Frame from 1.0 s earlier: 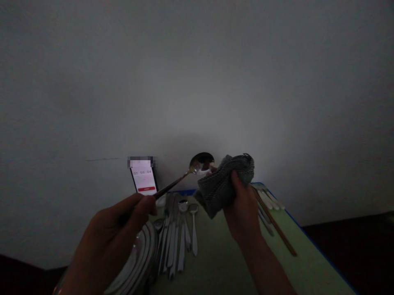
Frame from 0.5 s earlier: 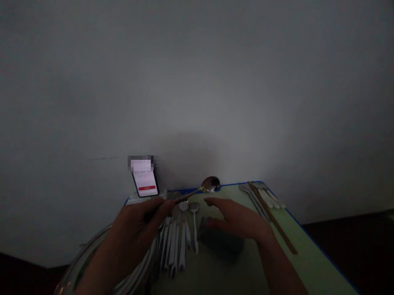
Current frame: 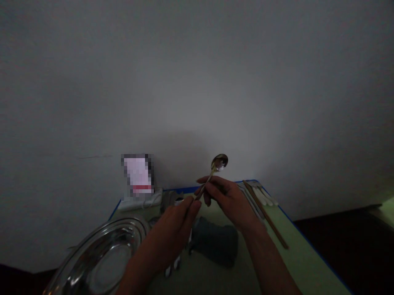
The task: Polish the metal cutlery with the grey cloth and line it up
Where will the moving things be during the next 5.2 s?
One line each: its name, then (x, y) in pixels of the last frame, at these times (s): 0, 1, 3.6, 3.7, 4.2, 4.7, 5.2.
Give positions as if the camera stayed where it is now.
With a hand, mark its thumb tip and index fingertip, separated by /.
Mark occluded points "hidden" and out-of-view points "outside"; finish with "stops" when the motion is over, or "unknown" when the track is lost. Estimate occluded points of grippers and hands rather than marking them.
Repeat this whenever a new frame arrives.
grey cloth: (215, 242) (215, 242) (215, 242) (215, 242) (215, 242) (212, 238) (220, 202)
long-handled metal spoon: (207, 180) (253, 196) hidden hidden (250, 201) (253, 202) (253, 202)
left hand: (200, 205)/(203, 209) (225, 252)/(221, 252) (214, 243)/(210, 242) (214, 244)/(210, 242) (198, 228)/(195, 225) (185, 221)/(184, 213) (198, 230)/(194, 233)
right hand: (207, 185)/(198, 182) (253, 195)/(252, 194) unknown

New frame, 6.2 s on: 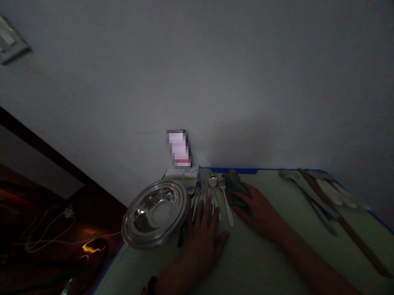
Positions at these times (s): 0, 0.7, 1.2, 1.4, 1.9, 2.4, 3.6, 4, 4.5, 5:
grey cloth: (236, 189) (236, 199) (232, 206) (229, 204) (228, 207) (228, 209) (269, 191) (259, 200) (252, 201) (249, 208)
small round metal spoon: hidden hidden hidden hidden hidden (214, 203) (237, 196) (235, 193) (240, 204) (240, 206)
left hand: (226, 233)/(219, 208) (224, 241)/(227, 221) (226, 234)/(221, 211) (217, 225)/(218, 211) (226, 231)/(222, 223) (214, 221)/(224, 219) (240, 213)/(240, 198) (235, 205)/(232, 196) (243, 210)/(240, 201) (246, 215)/(242, 205)
right hand: (236, 207)/(233, 193) (237, 206)/(233, 192) (231, 217)/(230, 196) (230, 207)/(230, 195) (232, 211)/(229, 197) (230, 214)/(229, 197) (271, 183)/(257, 175) (268, 180)/(258, 180) (273, 177)/(260, 185) (249, 196)/(247, 184)

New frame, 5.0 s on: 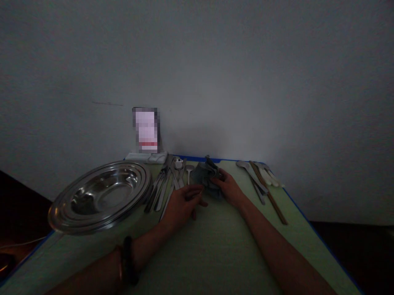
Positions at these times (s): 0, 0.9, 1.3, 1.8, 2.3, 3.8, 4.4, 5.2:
grey cloth: (207, 175) (215, 165) (216, 172) (220, 170) (218, 173) (218, 173) (214, 174) (218, 171)
small round metal spoon: (201, 188) (206, 189) (209, 190) (210, 190) (210, 190) (210, 190) (206, 191) (209, 189)
left hand: (205, 194)/(203, 188) (207, 197)/(208, 205) (208, 199)/(208, 208) (208, 200)/(209, 209) (208, 200)/(210, 208) (209, 199)/(210, 208) (209, 196)/(203, 208) (206, 198)/(207, 207)
right hand: (210, 179)/(210, 170) (221, 168)/(219, 166) (219, 168)/(217, 170) (219, 169)/(217, 170) (219, 170)/(214, 172) (222, 167)/(216, 170) (215, 171)/(213, 170) (217, 170)/(216, 169)

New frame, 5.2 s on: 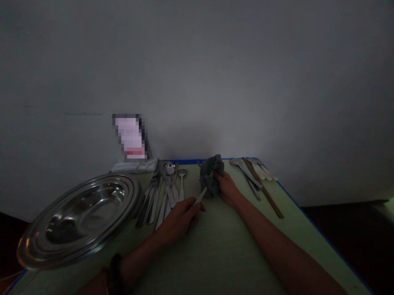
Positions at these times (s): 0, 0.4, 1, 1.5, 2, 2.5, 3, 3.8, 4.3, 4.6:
small round metal spoon: (203, 193) (201, 193) (209, 197) (208, 198) (211, 198) (211, 196) (205, 198) (209, 198) stops
left hand: (201, 204)/(203, 213) (200, 202)/(204, 205) (209, 217)/(212, 214) (207, 217)/(208, 219) (209, 217)/(212, 218) (208, 215)/(212, 217) (206, 213)/(208, 216) (209, 220)/(206, 231) (210, 221)/(205, 229) (211, 224)/(208, 230)
right hand: (209, 173)/(209, 172) (208, 177)/(208, 170) (221, 163)/(216, 166) (212, 170)/(212, 166) (226, 164)/(217, 167) (222, 165)/(217, 165) (212, 170)/(209, 173) (215, 168)/(211, 170) (218, 166)/(216, 165) (216, 167)/(214, 167)

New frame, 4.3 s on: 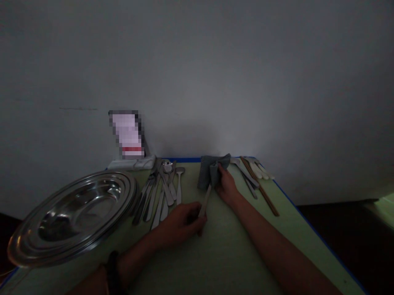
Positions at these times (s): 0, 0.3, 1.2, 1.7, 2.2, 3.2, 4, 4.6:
left hand: (207, 218)/(203, 226) (208, 221)/(206, 227) (198, 215)/(198, 224) (206, 211)/(205, 223) (203, 230)/(198, 235) (206, 223)/(202, 229) (210, 225)/(204, 232) (210, 223)/(203, 231)
right hand: (216, 163)/(214, 163) (214, 165)/(212, 165) (214, 165)/(212, 165) (209, 169)/(207, 171) (215, 164)/(211, 165) (215, 164)/(211, 166) (215, 162)/(210, 164) (208, 172)/(208, 167)

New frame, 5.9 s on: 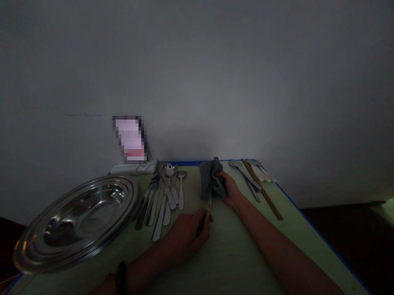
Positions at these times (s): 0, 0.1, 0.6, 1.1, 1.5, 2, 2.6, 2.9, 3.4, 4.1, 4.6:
grey cloth: (211, 179) (211, 179) (209, 180) (210, 181) (210, 181) (210, 180) (210, 178) (210, 178) (212, 177) (208, 161) (208, 132)
small round metal spoon: (209, 202) (209, 203) (209, 203) (209, 203) (209, 204) (209, 204) (204, 200) (206, 201) (207, 198) (196, 183) (184, 148)
left hand: (209, 224)/(211, 226) (209, 225)/(210, 227) (210, 226)/(210, 228) (209, 226)/(208, 232) (210, 226)/(208, 231) (209, 225)/(208, 232) (205, 212)/(210, 212) (208, 215)/(212, 216) (207, 215)/(204, 228) (191, 191)/(194, 188) (172, 154)/(175, 163)
right hand: (214, 174)/(213, 175) (214, 173)/(212, 173) (212, 173)/(211, 173) (214, 176)/(213, 177) (214, 176)/(212, 177) (212, 172)/(210, 172) (211, 172)/(209, 171) (214, 168)/(209, 172) (217, 167)/(211, 168) (209, 154)/(210, 151) (204, 129)/(205, 130)

